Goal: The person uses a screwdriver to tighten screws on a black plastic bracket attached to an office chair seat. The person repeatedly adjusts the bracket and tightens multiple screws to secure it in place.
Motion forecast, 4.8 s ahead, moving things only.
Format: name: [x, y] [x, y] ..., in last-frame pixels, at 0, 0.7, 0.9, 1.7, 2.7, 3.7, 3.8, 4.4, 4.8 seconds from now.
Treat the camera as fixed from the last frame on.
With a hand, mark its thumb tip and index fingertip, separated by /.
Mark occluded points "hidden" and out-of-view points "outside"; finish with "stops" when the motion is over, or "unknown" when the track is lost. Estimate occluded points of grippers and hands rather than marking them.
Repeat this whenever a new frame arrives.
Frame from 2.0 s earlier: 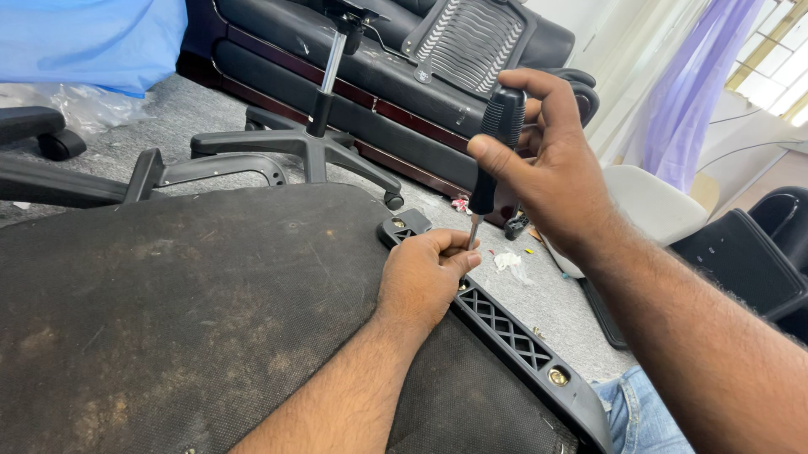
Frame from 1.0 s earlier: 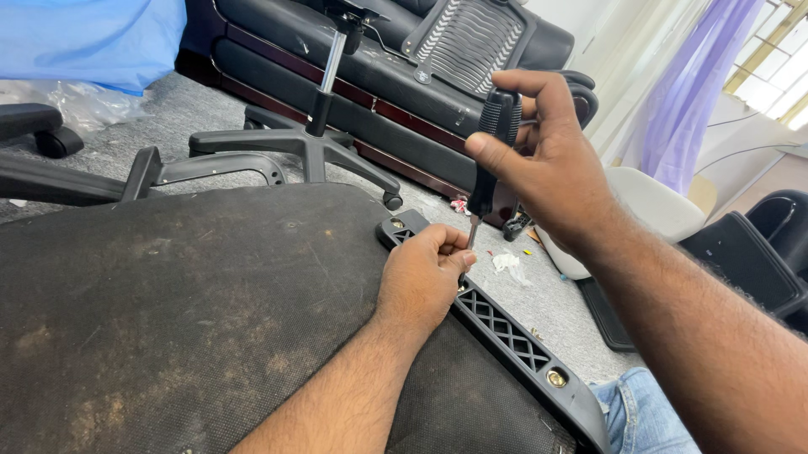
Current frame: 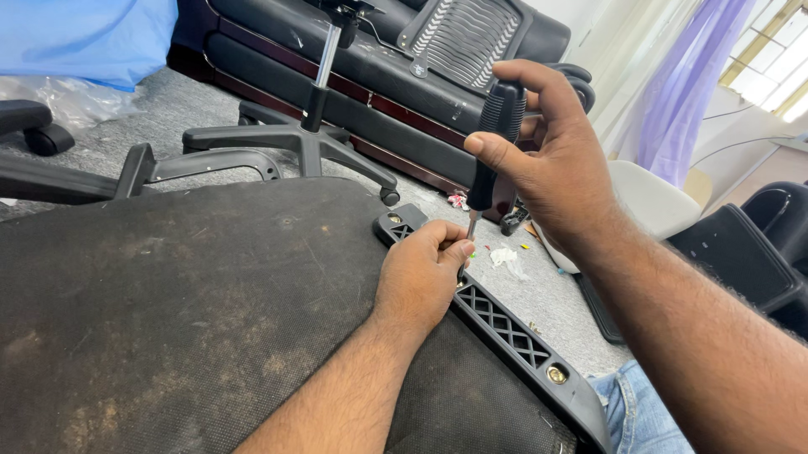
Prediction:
right hand: [468, 146]/[494, 71] [482, 150]/[499, 68] [487, 145]/[498, 66] [462, 156]/[496, 73] [467, 184]/[494, 72] [483, 181]/[511, 67] [485, 180]/[509, 67] [482, 165]/[520, 70] [471, 173]/[501, 71]

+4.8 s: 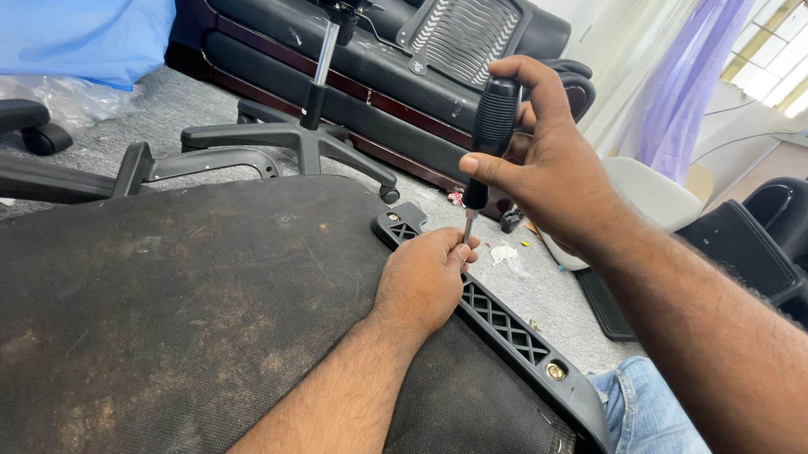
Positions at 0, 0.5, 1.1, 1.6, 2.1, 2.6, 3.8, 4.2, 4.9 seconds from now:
right hand: [469, 168]/[500, 63] [475, 174]/[520, 70] [478, 173]/[508, 67] [490, 173]/[519, 65] [486, 180]/[515, 66] [483, 176]/[514, 68] [475, 170]/[523, 72] [486, 150]/[520, 63] [487, 151]/[529, 61]

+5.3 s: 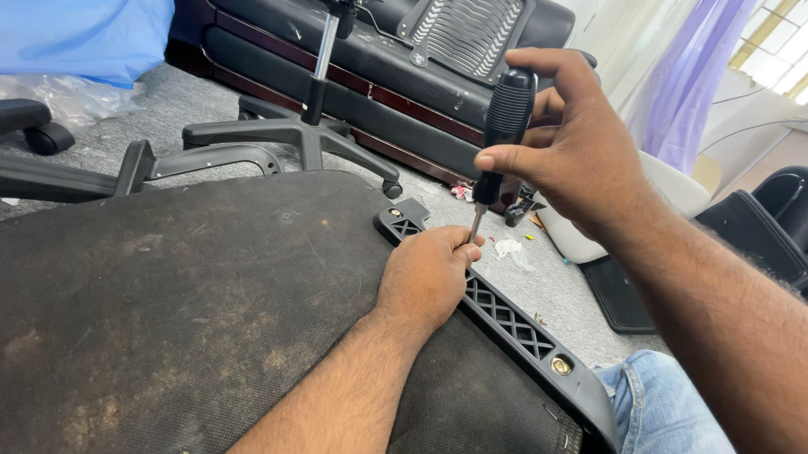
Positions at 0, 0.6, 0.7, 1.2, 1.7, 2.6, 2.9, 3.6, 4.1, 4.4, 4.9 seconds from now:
right hand: [478, 159]/[517, 54] [487, 161]/[512, 58] [479, 162]/[512, 61] [493, 154]/[520, 53] [471, 157]/[524, 69] [463, 161]/[499, 66] [486, 170]/[490, 55] [486, 173]/[499, 59] [470, 171]/[505, 64] [483, 162]/[497, 52] [468, 170]/[503, 65]

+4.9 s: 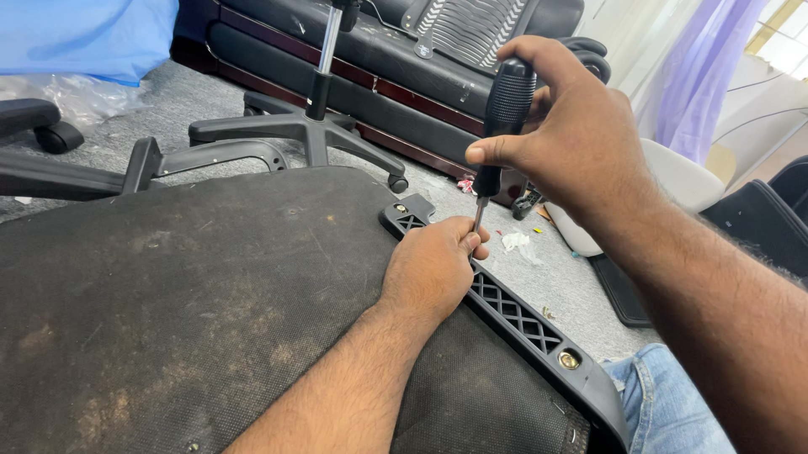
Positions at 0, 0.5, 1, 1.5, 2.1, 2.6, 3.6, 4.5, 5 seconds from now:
black-handled screwdriver: [496, 145] [499, 146] [500, 146] [504, 144] [518, 144] [502, 146] [497, 144] [502, 146] [495, 146]
right hand: [473, 161]/[507, 53] [493, 154]/[504, 45] [473, 154]/[512, 54] [494, 157]/[511, 45] [494, 140]/[560, 57] [510, 133]/[502, 43] [479, 133]/[494, 48] [480, 127]/[505, 44] [495, 141]/[491, 42]

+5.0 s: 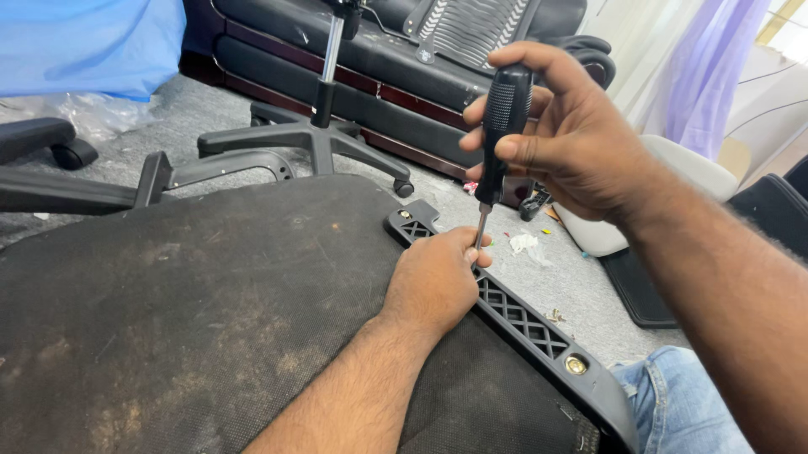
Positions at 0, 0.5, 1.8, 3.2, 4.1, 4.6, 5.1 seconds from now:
black-handled screwdriver: [497, 153] [500, 157] [500, 154] [503, 157] [566, 154] [567, 346] [586, 383]
black chair seat with attached plastic bracket: [265, 313] [265, 313] [265, 313] [265, 313] [265, 313] [265, 313] [295, 316]
left hand: [473, 252]/[484, 244] [473, 254]/[483, 242] [474, 254]/[483, 244] [474, 254]/[484, 243] [468, 266]/[411, 225] [477, 270]/[433, 233] [528, 276]/[511, 245]
right hand: [496, 149]/[491, 50] [482, 149]/[504, 59] [492, 162]/[498, 59] [492, 170]/[514, 51] [542, 184]/[557, 130] [514, 309]/[513, 320] [539, 331]/[541, 346]

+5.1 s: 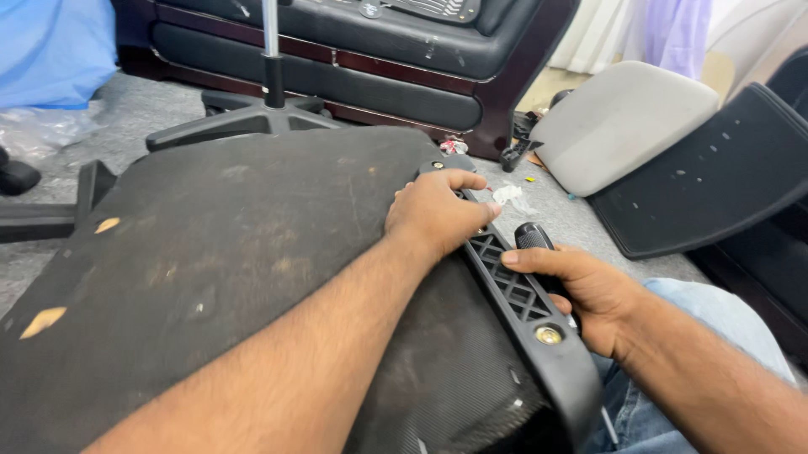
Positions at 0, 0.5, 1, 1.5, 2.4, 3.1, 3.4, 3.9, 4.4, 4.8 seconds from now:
black-handled screwdriver: [561, 303] [554, 312] [641, 216] [568, 184] [351, 74] [378, 58] [392, 58] [375, 48] [389, 65] [387, 62]
black chair seat with attached plastic bracket: [265, 280] [280, 261] [321, 277] [321, 280] [294, 302] [294, 302] [297, 303] [292, 301] [293, 309] [293, 309]
left hand: [494, 211]/[477, 185] [503, 219]/[463, 180] [544, 169]/[508, 137] [448, 183]/[437, 163] [395, 135]/[399, 125] [409, 125]/[410, 108] [409, 123]/[410, 95] [384, 109]/[398, 101] [393, 125]/[408, 113] [395, 128]/[399, 103]
right hand: [511, 262]/[515, 276] [491, 255]/[495, 270] [571, 218]/[574, 238] [510, 174]/[516, 139] [440, 132]/[444, 109] [439, 147]/[439, 137] [451, 194]/[445, 196] [427, 184]/[414, 182] [412, 105]/[415, 92] [375, 23]/[376, 13]

